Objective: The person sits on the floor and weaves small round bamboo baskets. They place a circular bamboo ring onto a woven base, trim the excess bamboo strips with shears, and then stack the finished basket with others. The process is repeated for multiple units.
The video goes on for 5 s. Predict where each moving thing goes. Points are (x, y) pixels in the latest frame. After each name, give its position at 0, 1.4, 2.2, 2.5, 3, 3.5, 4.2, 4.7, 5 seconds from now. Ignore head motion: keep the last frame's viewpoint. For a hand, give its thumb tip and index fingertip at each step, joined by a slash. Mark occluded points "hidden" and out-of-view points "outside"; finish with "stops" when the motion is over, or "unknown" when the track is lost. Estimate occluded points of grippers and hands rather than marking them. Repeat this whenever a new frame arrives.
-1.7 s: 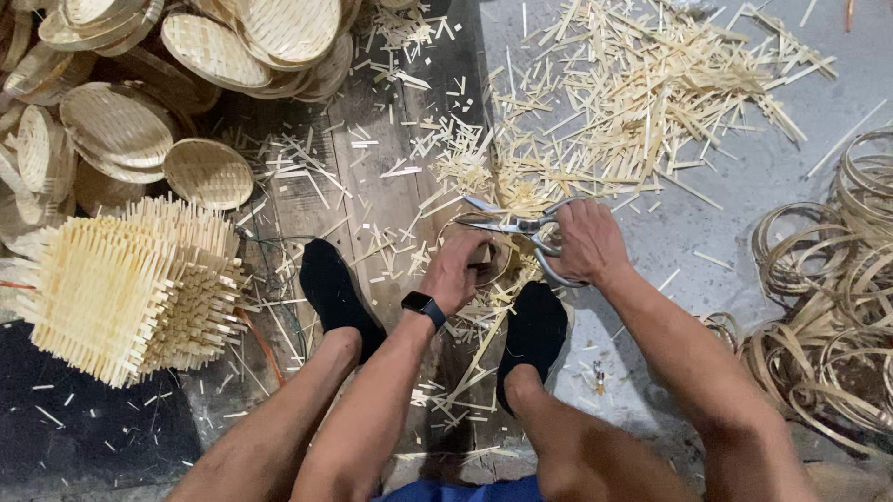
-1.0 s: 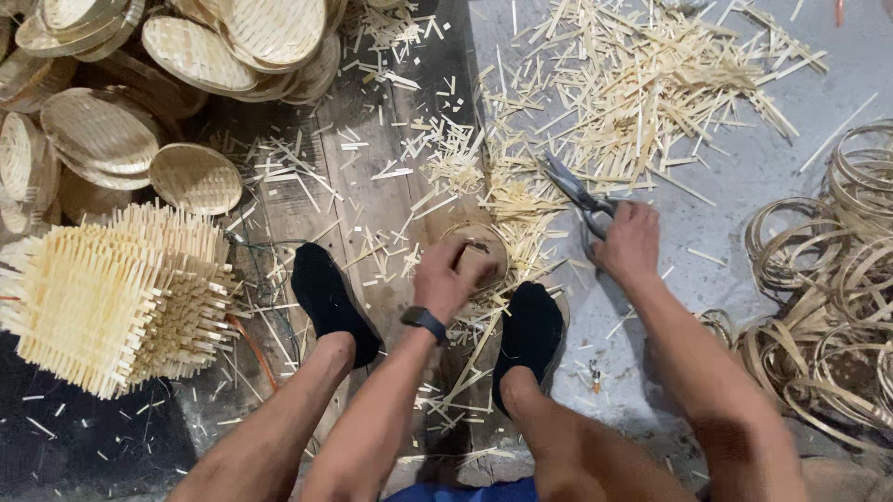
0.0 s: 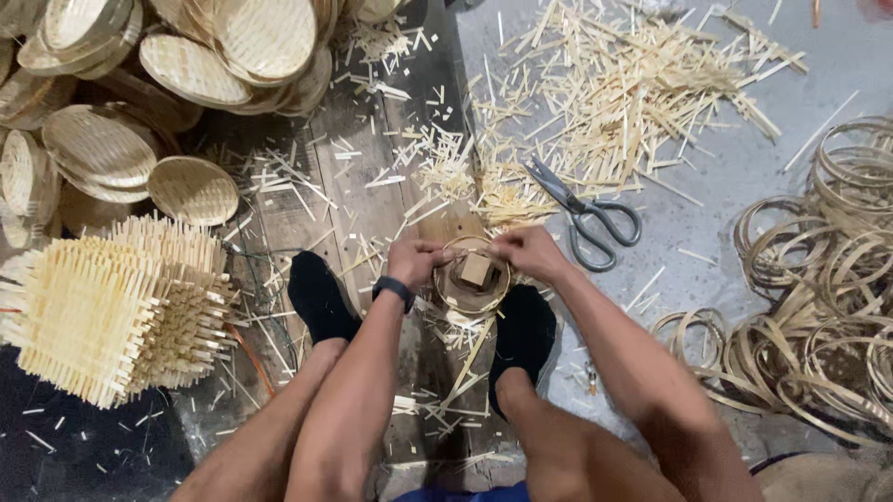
round wooden mold with block handle: (474, 273) (464, 272) (480, 274) (459, 268) (454, 259) (455, 251) hidden hidden hidden
small round bamboo basket: (472, 275) (453, 269) hidden hidden hidden hidden hidden hidden hidden
woven bamboo base: (87, 318) (87, 318) (87, 318) (87, 318) (88, 299) (86, 289) (452, 256) stops
left hand: (448, 251)/(444, 248) (443, 248)/(446, 244) (438, 247)/(443, 256) (436, 263)/(422, 246) (165, 333)/(85, 299) (109, 330)/(94, 315) (459, 324)/(470, 305) (418, 263)/(415, 255) (418, 261)/(414, 253)
right hand: (492, 253)/(497, 249) (493, 274)/(495, 274) (511, 266)/(488, 264) (483, 266)/(475, 261) (479, 266)/(474, 270) (485, 261)/(479, 273) (497, 254)/(499, 249) (487, 264)/(499, 263) (498, 257)/(512, 245)

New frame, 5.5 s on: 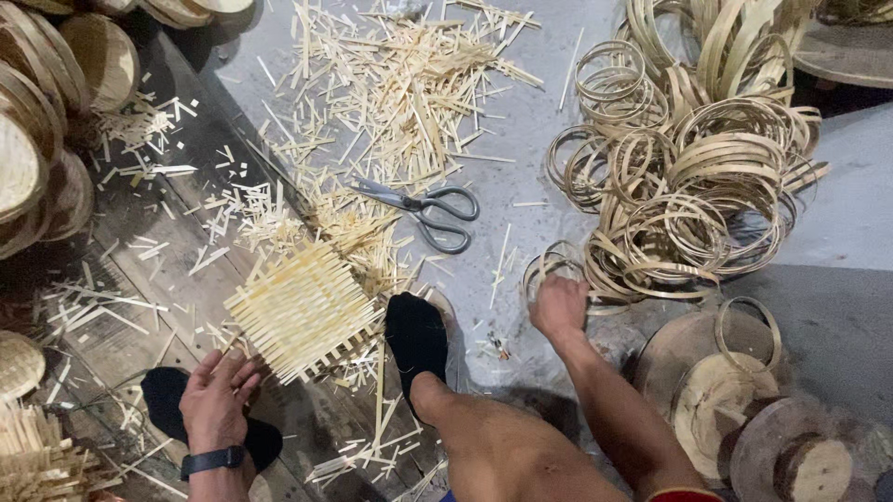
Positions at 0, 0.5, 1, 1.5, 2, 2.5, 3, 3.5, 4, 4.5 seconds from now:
thin bamboo ring: hidden hidden hidden (598, 153) (393, 283) (380, 348) (379, 355) (341, 342) (334, 346) (321, 344)
small bunch of bamboo rings: (555, 275) (505, 179) (510, 170) stops
small bunch of bamboo rings: hidden (588, 267) (615, 254) (538, 186) stops
left hand: (232, 359)/(219, 354) (221, 365)/(211, 357) (228, 359)/(219, 354) (208, 370)/(197, 365) (352, 264)/(316, 232) (274, 285)/(333, 302) (287, 288)/(329, 328) (276, 310)/(292, 323) (273, 313)/(268, 340) (255, 314)/(264, 340)
right hand: (531, 301)/(552, 285) (477, 219)/(486, 193) (654, 243)/(669, 229) (589, 168)/(589, 169) (410, 239)/(409, 235) (347, 304)/(336, 296) (336, 326)/(324, 316) (356, 273)/(362, 302) (336, 280)/(370, 304) (348, 268)/(348, 305)

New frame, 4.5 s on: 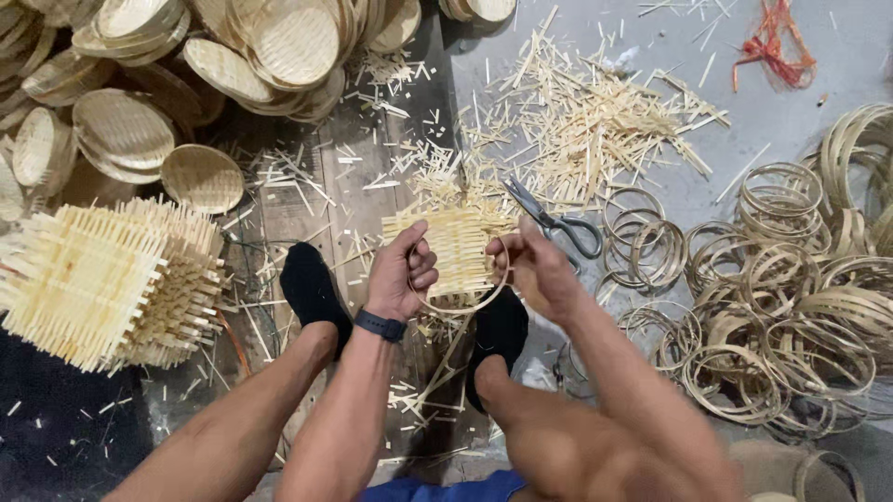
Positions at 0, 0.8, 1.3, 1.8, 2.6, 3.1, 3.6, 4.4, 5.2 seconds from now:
metal shears: (551, 224) (551, 224) (551, 224) (551, 224) (551, 224) (551, 224) (551, 224) (529, 232) (521, 262)
round wooden mold with block handle: hidden hidden hidden hidden hidden hidden hidden (420, 252) (437, 237)
woven bamboo base: (449, 254) (449, 254) (449, 254) (449, 254) (449, 254) (454, 256) (449, 256) (423, 255) (439, 233)
thin bamboo ring: (459, 272) (444, 256) (438, 252) (440, 257) (441, 256) (450, 257) (449, 259) hidden hidden
left hand: (420, 225)/(415, 248) (408, 251)/(404, 247) (405, 254)/(397, 247) (409, 259)/(401, 253) (409, 242)/(402, 239) (451, 218)/(444, 221) (444, 223)/(431, 235) (416, 289)/(428, 281) (434, 259)/(440, 220)
right hand: (518, 223)/(500, 252) (473, 243)/(479, 235) (470, 240)/(476, 232) (471, 244)/(475, 236) (477, 240)/(481, 241) (447, 287)/(443, 301) (467, 234)/(475, 248) (554, 268)/(562, 256) (507, 274)/(518, 285)

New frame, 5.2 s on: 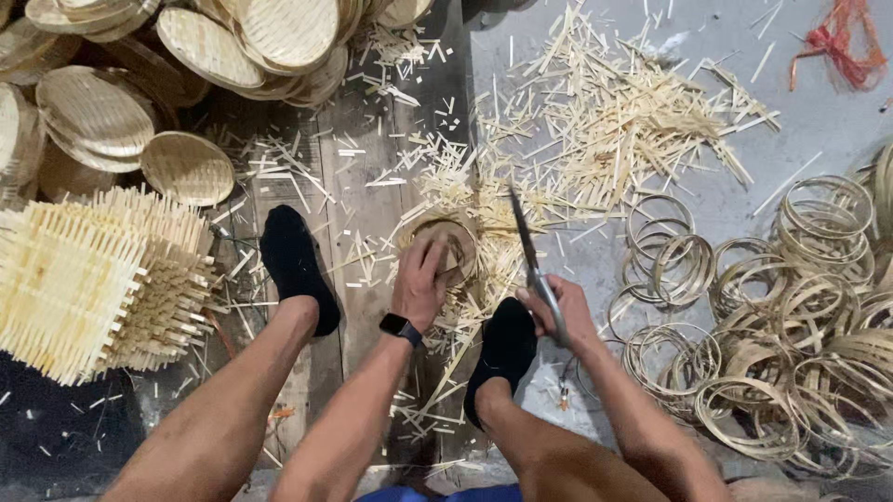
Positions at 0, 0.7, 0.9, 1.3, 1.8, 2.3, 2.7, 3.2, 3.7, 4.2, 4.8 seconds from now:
metal shears: (539, 279) (534, 284) (519, 270) (516, 260) (522, 259) (524, 260) (528, 257) (527, 258) (524, 256) (520, 257) (569, 238)
round wooden mold with block handle: (444, 251) (442, 251) (446, 252) (452, 260) (455, 261) (459, 262) (453, 261) (453, 262) (452, 262) (449, 267) (450, 271)
woven bamboo base: (444, 252) (442, 253) (446, 253) (449, 260) (451, 261) (455, 262) (450, 261) (451, 263) (449, 264) stops
left hand: (440, 273)/(447, 234) (456, 269)/(450, 236) (461, 269)/(456, 239) (458, 271)/(447, 241) (447, 277)/(463, 245) (456, 276)/(458, 244) (456, 282)/(468, 245) (460, 280)/(456, 246) (465, 286)/(473, 253) (445, 290)/(462, 256) (440, 273)/(427, 232)
right hand: (521, 294)/(533, 305) (524, 304)/(553, 286) (522, 289)/(546, 276) (524, 277)/(546, 261) (540, 267)/(553, 258) (553, 269)/(564, 258) (547, 267)/(561, 252) (548, 266)/(562, 255) (538, 271)/(557, 252) (528, 274)/(554, 258) (563, 259)/(600, 246)

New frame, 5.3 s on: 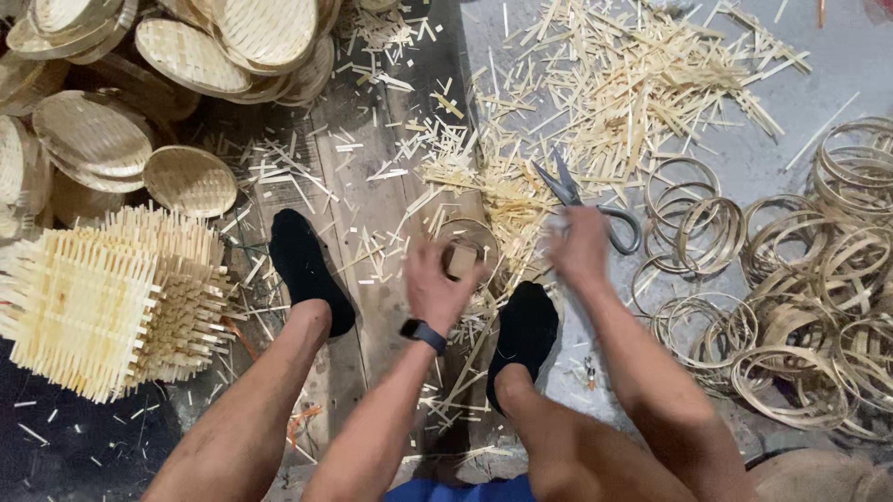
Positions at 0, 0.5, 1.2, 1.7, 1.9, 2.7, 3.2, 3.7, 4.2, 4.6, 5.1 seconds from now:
metal shears: (579, 206) (573, 253) (561, 214) (595, 210) stops
round wooden mold with block handle: (463, 257) (466, 252) (468, 251) (484, 264) (479, 262) (467, 258) (470, 270) (493, 270) (458, 272) (451, 259) (456, 259)
woven bamboo base: (463, 255) (464, 254) (467, 252) (481, 264) (479, 262) (467, 257) (460, 267) (361, 202) hidden hidden hidden
woven bamboo base: (77, 311) (77, 311) (77, 311) (77, 311) (77, 311) (77, 311) (77, 311) (77, 311) (77, 311) (77, 311) (72, 288)
left hand: (477, 266)/(444, 239) (461, 271)/(461, 236) (476, 271)/(463, 233) (460, 243)/(453, 238) (456, 241)/(447, 238) (445, 268)/(450, 272) (458, 247)/(458, 238) (312, 165)/(320, 194) (434, 239)/(435, 249) (409, 250)/(390, 230) (148, 302)/(104, 286)
right hand: (546, 233)/(563, 212) (570, 272)/(583, 262) (568, 234)/(594, 221) (503, 244)/(507, 242) (502, 240)/(505, 243) (497, 263)/(505, 270) (465, 288)/(482, 273) (511, 275)/(510, 275) (479, 287)/(476, 271) (475, 256)/(471, 243) (476, 263)/(471, 259)

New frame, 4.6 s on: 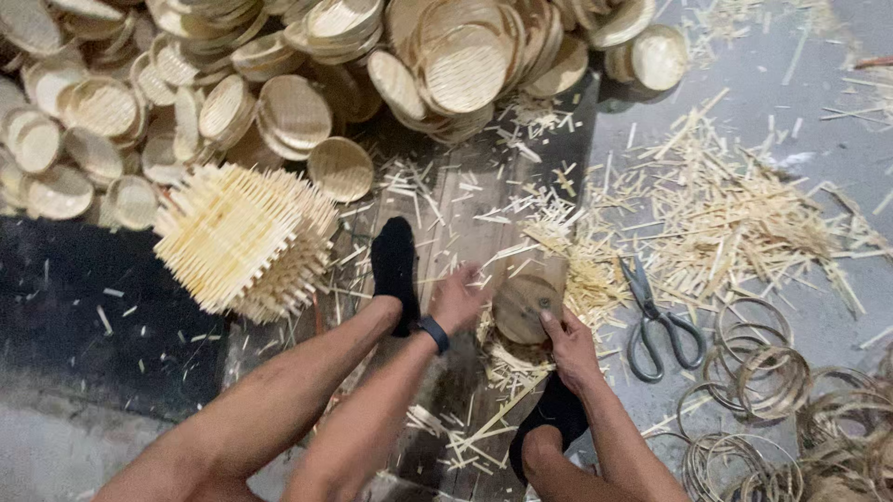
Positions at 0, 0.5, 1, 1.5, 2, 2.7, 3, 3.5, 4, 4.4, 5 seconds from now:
woven bamboo base: (226, 234) (231, 216) (446, 194) (542, 308) (546, 305) (566, 307) stops
thin bamboo ring: hidden hidden hidden hidden hidden (789, 377) (796, 382) (739, 369) (633, 306) (636, 322) (626, 397)
small bunch of bamboo rings: (772, 382) (772, 382) (772, 382) (772, 382) (772, 382) (796, 382) (807, 388) (807, 385) (867, 423) hidden hidden
left hand: (489, 290)/(478, 267) (275, 250)/(248, 224) (438, 265)/(447, 259) (507, 308)/(482, 285) (499, 307)/(488, 295) (473, 287)/(458, 270) (467, 270)/(449, 252) (699, 380)/(689, 342) (607, 299)/(617, 291) (589, 308)/(601, 304) (615, 345)/(616, 344)
right hand: (546, 315)/(542, 305) (545, 322)/(538, 318) (603, 314)/(584, 307) (565, 323)/(566, 317) (565, 317)/(569, 310) (754, 374)/(770, 378) (776, 389)/(783, 394) (757, 404)/(747, 401) (791, 430)/(833, 423) (673, 376)/(680, 349) (657, 355)/(667, 343)

